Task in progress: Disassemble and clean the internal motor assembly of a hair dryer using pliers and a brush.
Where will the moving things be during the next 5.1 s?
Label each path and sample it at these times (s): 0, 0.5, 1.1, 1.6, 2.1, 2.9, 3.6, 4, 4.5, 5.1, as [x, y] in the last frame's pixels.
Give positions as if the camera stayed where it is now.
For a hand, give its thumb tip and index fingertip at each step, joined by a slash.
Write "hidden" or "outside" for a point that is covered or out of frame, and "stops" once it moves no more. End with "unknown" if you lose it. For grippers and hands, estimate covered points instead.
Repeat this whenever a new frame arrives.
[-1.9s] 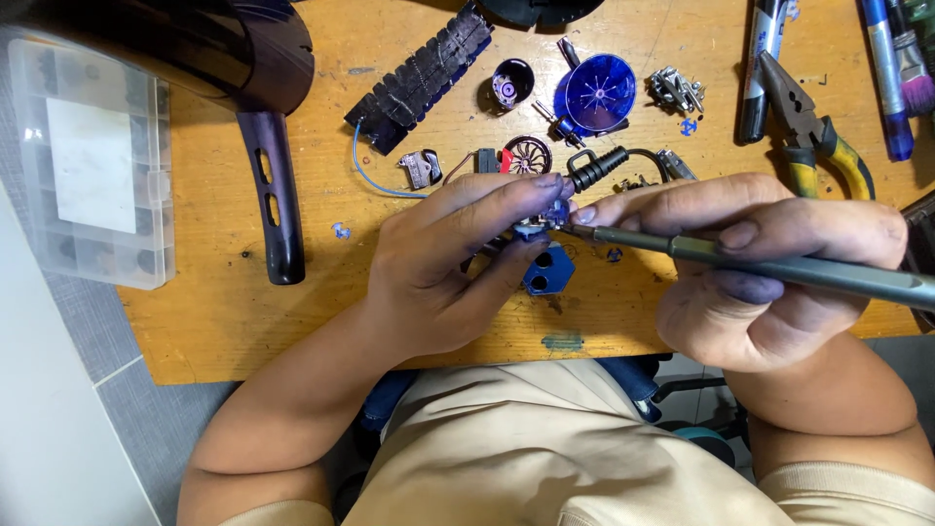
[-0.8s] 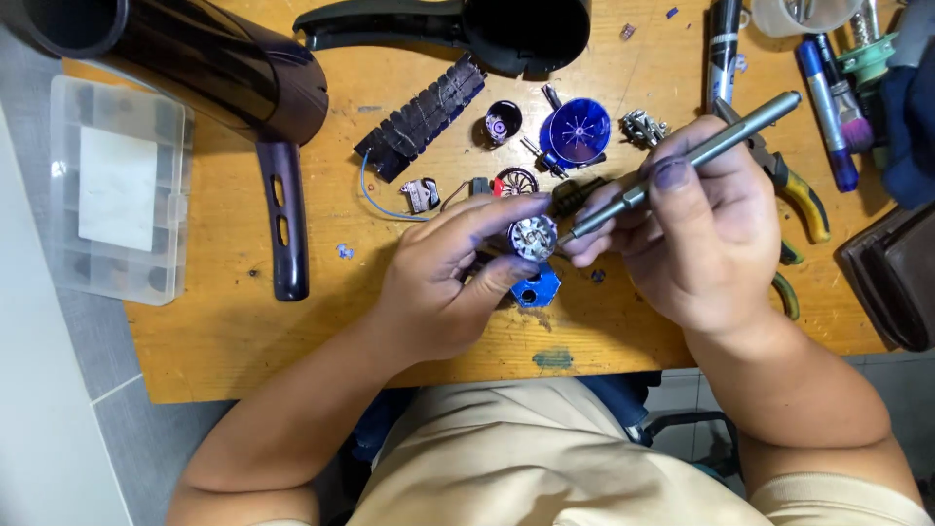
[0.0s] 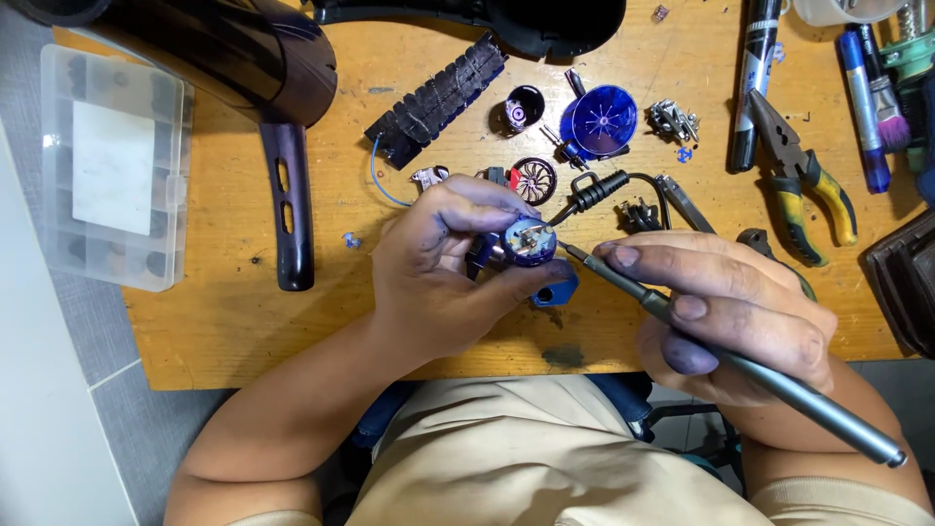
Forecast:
small round blue motor end cap: [529, 243] [531, 243] [537, 265] [537, 265] [536, 264] [527, 227] [525, 212] [529, 211] [533, 209] [540, 204]
grey precision screwdriver: [738, 359] [710, 359] [728, 331] [740, 336] [732, 340] [893, 211] [836, 207] [846, 202] [859, 182] [859, 182]
green-handled cutting pliers: [773, 260] [773, 260] [773, 260] [773, 260] [773, 260] [773, 260] [773, 260] [718, 243] [657, 224] [635, 195]
left hand: [552, 279]/[504, 229] [562, 273]/[502, 231] [562, 287]/[509, 254] [559, 288]/[508, 259] [560, 284]/[506, 259] [555, 243]/[512, 213] [508, 235]/[514, 169] [516, 236]/[523, 167] [526, 249]/[522, 180] [535, 240]/[537, 187]
right hand: [652, 291]/[695, 305] [644, 312]/[670, 306] [636, 337]/[705, 297] [646, 302]/[712, 297] [642, 294]/[689, 292] [886, 240]/[861, 195] [737, 305]/[785, 283] [799, 300]/[808, 294] [638, 259]/[697, 245] [613, 253]/[659, 240]

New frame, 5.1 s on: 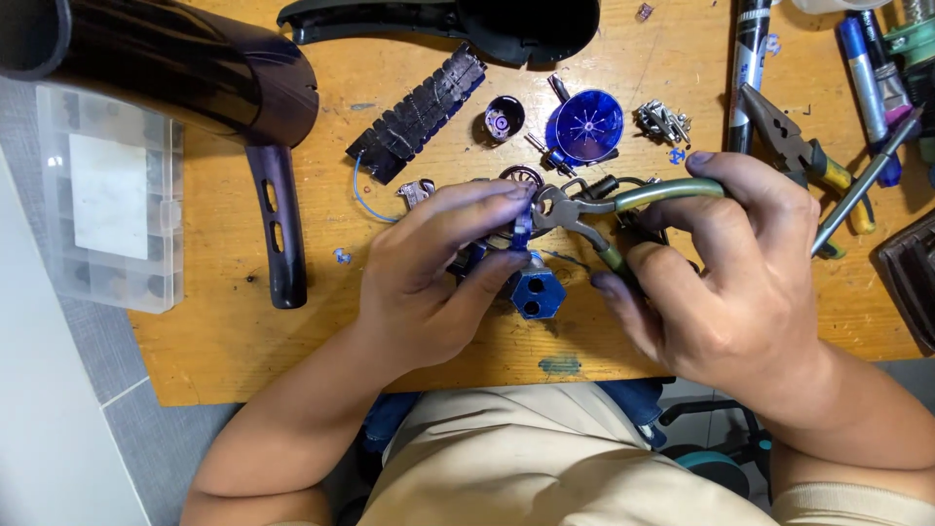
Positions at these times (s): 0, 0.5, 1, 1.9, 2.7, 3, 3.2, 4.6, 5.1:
small round blue motor end cap: [522, 222] [529, 241] [534, 245] [534, 237] [523, 231] stops
green-handled cutting pliers: [602, 222] [608, 238] [608, 246] [608, 238] [592, 237] [588, 234] stops
left hand: [519, 257]/[517, 206] [520, 262]/[531, 227] [522, 266]/[537, 233] [514, 259]/[538, 224] [517, 248]/[524, 213] stops
right hand: [601, 267]/[649, 251] [598, 271]/[645, 262] [592, 273]/[662, 298] [600, 261]/[654, 282] [574, 252]/[638, 286] [574, 248]/[641, 280] [574, 248]/[639, 278] [580, 253]/[634, 276] [578, 247]/[634, 270]

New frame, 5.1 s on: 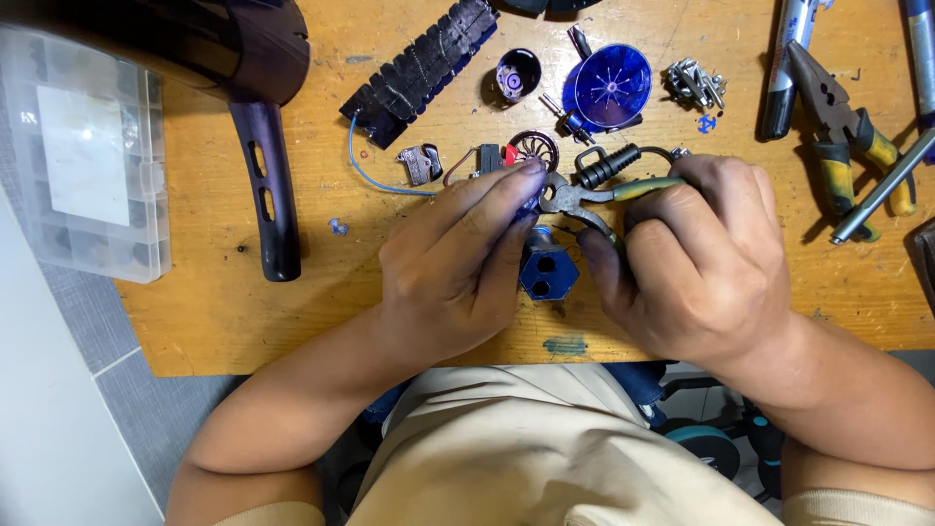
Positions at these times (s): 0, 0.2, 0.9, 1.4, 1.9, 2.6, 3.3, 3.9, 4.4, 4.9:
right hand: [593, 225]/[654, 251] [591, 224]/[656, 251] [589, 220]/[663, 251] [588, 222]/[663, 248] [590, 220]/[668, 250] [598, 221]/[667, 240] [603, 222]/[669, 243] [601, 232]/[657, 240] [608, 230]/[679, 250] [619, 233]/[689, 237]

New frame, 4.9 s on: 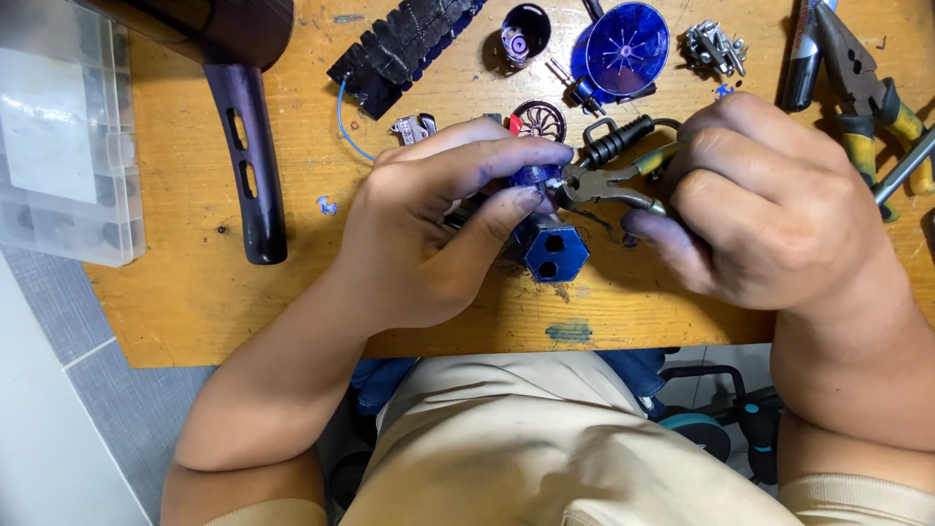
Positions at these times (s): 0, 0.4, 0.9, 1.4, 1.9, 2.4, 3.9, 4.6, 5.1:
small round blue motor end cap: [536, 178] [524, 154] [518, 171] [504, 144] [518, 162] [528, 176] [514, 179] [523, 178] [496, 140]
green-handled cutting pliers: [630, 181] [642, 157] [636, 191] [633, 179] [626, 176] [625, 186] [629, 183] [627, 185] [726, 133]
left hand: [534, 189]/[562, 156] [520, 168]/[546, 124] [501, 168]/[543, 131] [506, 157]/[504, 112] [521, 176]/[522, 133] [516, 193]/[529, 160] [522, 186]/[539, 145] [526, 176]/[551, 142] [497, 148]/[509, 98]
right hand: [632, 212]/[706, 218] [642, 221]/[710, 193] [626, 244]/[673, 210] [631, 234]/[681, 215] [612, 223]/[672, 220] [604, 213]/[667, 212] [615, 223]/[683, 214] [608, 213]/[702, 226] [706, 159]/[782, 182]

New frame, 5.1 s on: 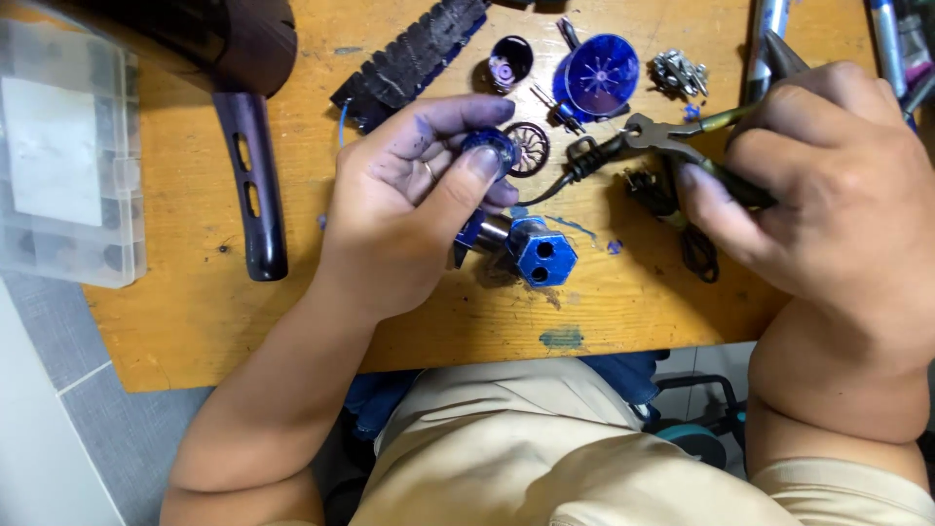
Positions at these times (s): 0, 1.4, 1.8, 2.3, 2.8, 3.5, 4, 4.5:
small round blue motor end cap: [491, 150] [515, 167] [519, 173] [520, 177] [489, 149] [511, 172] [512, 196] [512, 190]
green-handled cutting pliers: [697, 142] [623, 167] [614, 178] [613, 184] [561, 158] [602, 180] [589, 192] [589, 187]
left hand: [492, 157]/[501, 112] [507, 191]/[536, 136] [511, 193]/[542, 145] [513, 202]/[543, 151] [487, 167]/[501, 149] [514, 201]/[529, 155] [536, 238]/[540, 163] [531, 222]/[529, 164]
right hand: [681, 165]/[750, 184] [606, 202]/[678, 213] [593, 208]/[684, 226] [609, 193]/[622, 140] [614, 123]/[598, 115] [577, 199]/[651, 121] [574, 179]/[636, 153] [563, 190]/[629, 153]

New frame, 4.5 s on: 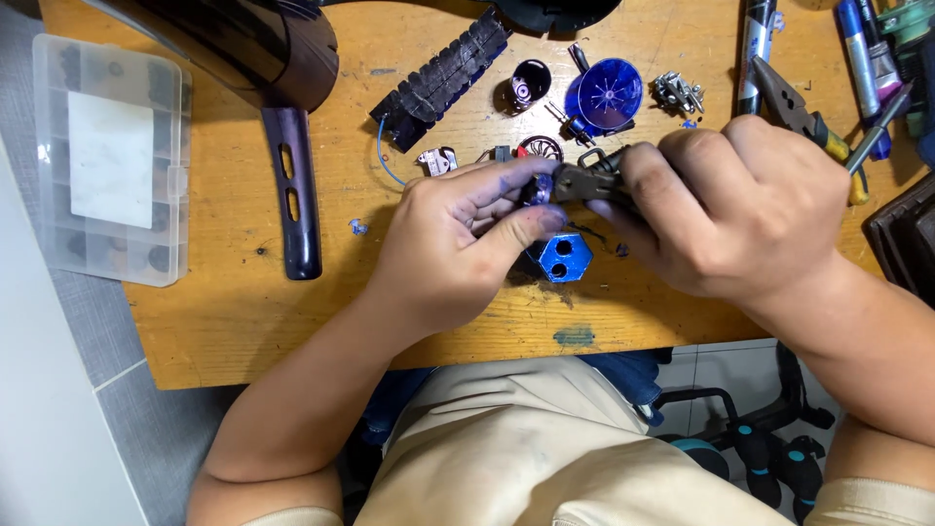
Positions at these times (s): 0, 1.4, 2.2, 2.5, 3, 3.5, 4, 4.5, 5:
small round blue motor end cap: [538, 190] [531, 181] [533, 173] [544, 177] [549, 172] [550, 176] [552, 188] [539, 179] [520, 167]
green-handled cutting pliers: [606, 187] [613, 203] [686, 168] [699, 159] [644, 196] [628, 200] [614, 222] [610, 218] [658, 199]
left hand: [556, 217]/[553, 167] [533, 187]/[530, 182] [518, 169]/[537, 161] [542, 201]/[539, 145] [550, 195]/[567, 127] [551, 199]/[573, 135] [554, 209]/[575, 156] [545, 193]/[566, 166] [510, 166]/[542, 134]
right hand: [583, 190]/[642, 157] [603, 202]/[649, 186] [663, 180]/[699, 116] [680, 179]/[754, 184] [616, 237]/[714, 212] [601, 213]/[710, 225] [592, 231]/[637, 180] [592, 218]/[625, 185] [635, 202]/[660, 169]

